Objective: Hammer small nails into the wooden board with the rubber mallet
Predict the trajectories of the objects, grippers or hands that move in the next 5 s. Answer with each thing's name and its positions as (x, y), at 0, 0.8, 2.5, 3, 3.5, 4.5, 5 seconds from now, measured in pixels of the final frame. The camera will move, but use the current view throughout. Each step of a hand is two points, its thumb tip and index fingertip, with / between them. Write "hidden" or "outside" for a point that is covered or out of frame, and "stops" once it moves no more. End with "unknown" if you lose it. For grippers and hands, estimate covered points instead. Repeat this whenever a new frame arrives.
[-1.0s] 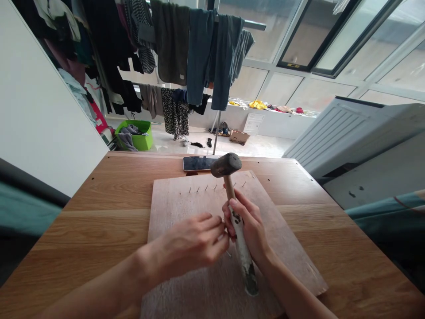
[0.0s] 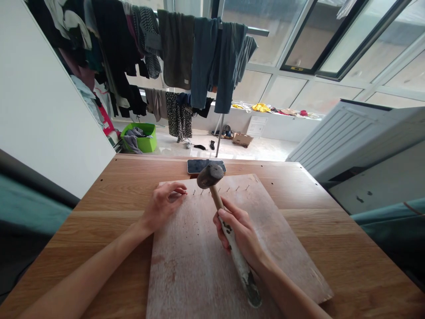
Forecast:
rubber mallet with black head and white handle: (227, 230) (215, 232) (246, 255) stops
square wooden board: (225, 241) (225, 241) (320, 243) (270, 240) (210, 247) stops
left hand: (185, 194)/(186, 192) (182, 195)/(185, 193) (305, 306)/(303, 259) (234, 275)/(238, 250) (168, 223)/(171, 208) (191, 191)/(194, 182) (203, 192)/(207, 185)
right hand: (217, 209)/(208, 199) (203, 218)/(193, 204) unknown

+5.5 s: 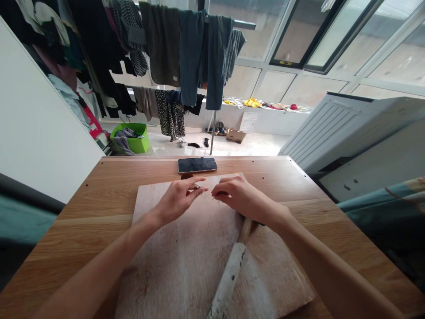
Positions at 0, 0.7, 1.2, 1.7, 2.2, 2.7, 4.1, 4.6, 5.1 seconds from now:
rubber mallet with black head and white handle: (238, 251) (238, 251) (238, 251) (238, 251) (270, 252) (299, 257) (303, 257) (300, 238) (295, 236)
square wooden board: (204, 242) (204, 242) (153, 247) (158, 250) (228, 243) stops
small metal nail: hidden (136, 211) (136, 211) (136, 211) (136, 211) hidden (257, 189) stops
left hand: (206, 189)/(208, 180) (133, 270)/(146, 252) unknown
right hand: (215, 195)/(211, 200) (265, 219)/(262, 209) (230, 255)/(230, 228) (243, 253)/(237, 235) (272, 239)/(285, 257) (284, 228)/(289, 239) (286, 241)/(282, 227) (285, 216)/(278, 203) (279, 215)/(273, 207)

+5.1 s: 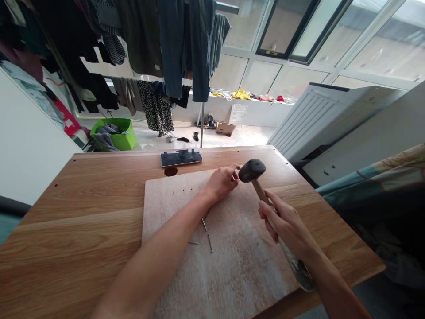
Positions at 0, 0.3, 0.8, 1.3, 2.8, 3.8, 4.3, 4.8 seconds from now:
rubber mallet with black head and white handle: (273, 220) (276, 232) (276, 234) (278, 234) (262, 226) (275, 243) (275, 243) (261, 227)
left hand: (235, 182)/(242, 172) (237, 183)/(239, 172) (205, 210)/(205, 211) (228, 175)/(231, 172) (228, 183)/(232, 172) (221, 178)/(223, 177) (219, 181)/(222, 182) (219, 183)/(221, 177)
right hand: (258, 202)/(254, 194) (263, 211)/(259, 204) (263, 211)/(258, 207) (264, 210)/(263, 214) (249, 208)/(243, 197) (262, 219)/(258, 224) (263, 220)/(256, 210) (248, 209)/(242, 197)

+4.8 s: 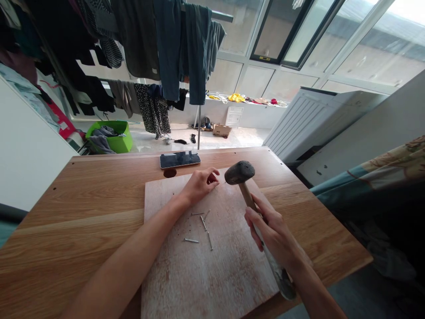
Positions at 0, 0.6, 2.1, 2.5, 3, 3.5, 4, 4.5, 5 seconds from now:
rubber mallet with black head and white handle: (258, 224) (249, 225) (261, 241) (261, 239) (241, 225) (244, 232) (245, 238) stops
small metal nail: (217, 182) (215, 182) (208, 184) stops
small metal nail: (207, 214) (207, 214) (209, 181) (207, 183) (209, 185) hidden hidden hidden hidden
small metal nail: (197, 214) (197, 214) (197, 214) (197, 214) (197, 214) (197, 214) (198, 192) (196, 186) (200, 184)
left hand: (218, 184)/(220, 178) (217, 185)/(219, 169) (208, 188)/(213, 184) (208, 187)/(207, 187) (207, 186)/(208, 188) (200, 208)/(199, 194) (195, 195)/(197, 197) (192, 189)/(195, 194) (201, 189)/(202, 184)
right hand: (246, 207)/(240, 196) (236, 209)/(231, 199) (249, 223)/(242, 213) (247, 222)/(242, 215) (228, 211)/(225, 198) (231, 218)/(226, 204) (233, 223)/(227, 211) stops

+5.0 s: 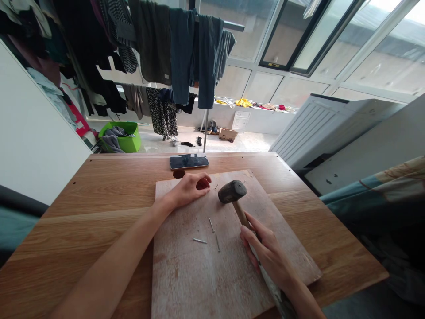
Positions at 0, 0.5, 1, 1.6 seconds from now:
rubber mallet with black head and white handle: (253, 241) (244, 230) (237, 230) (252, 240)
small metal nail: (209, 185) (208, 185) (205, 186) (199, 191)
left hand: (209, 190)/(210, 186) (208, 190)/(210, 183) (207, 191)/(209, 178) (217, 235)/(218, 236)
right hand: (242, 226)/(235, 214) (231, 214)/(226, 201) (225, 215)/(220, 202) (238, 226)/(234, 215)

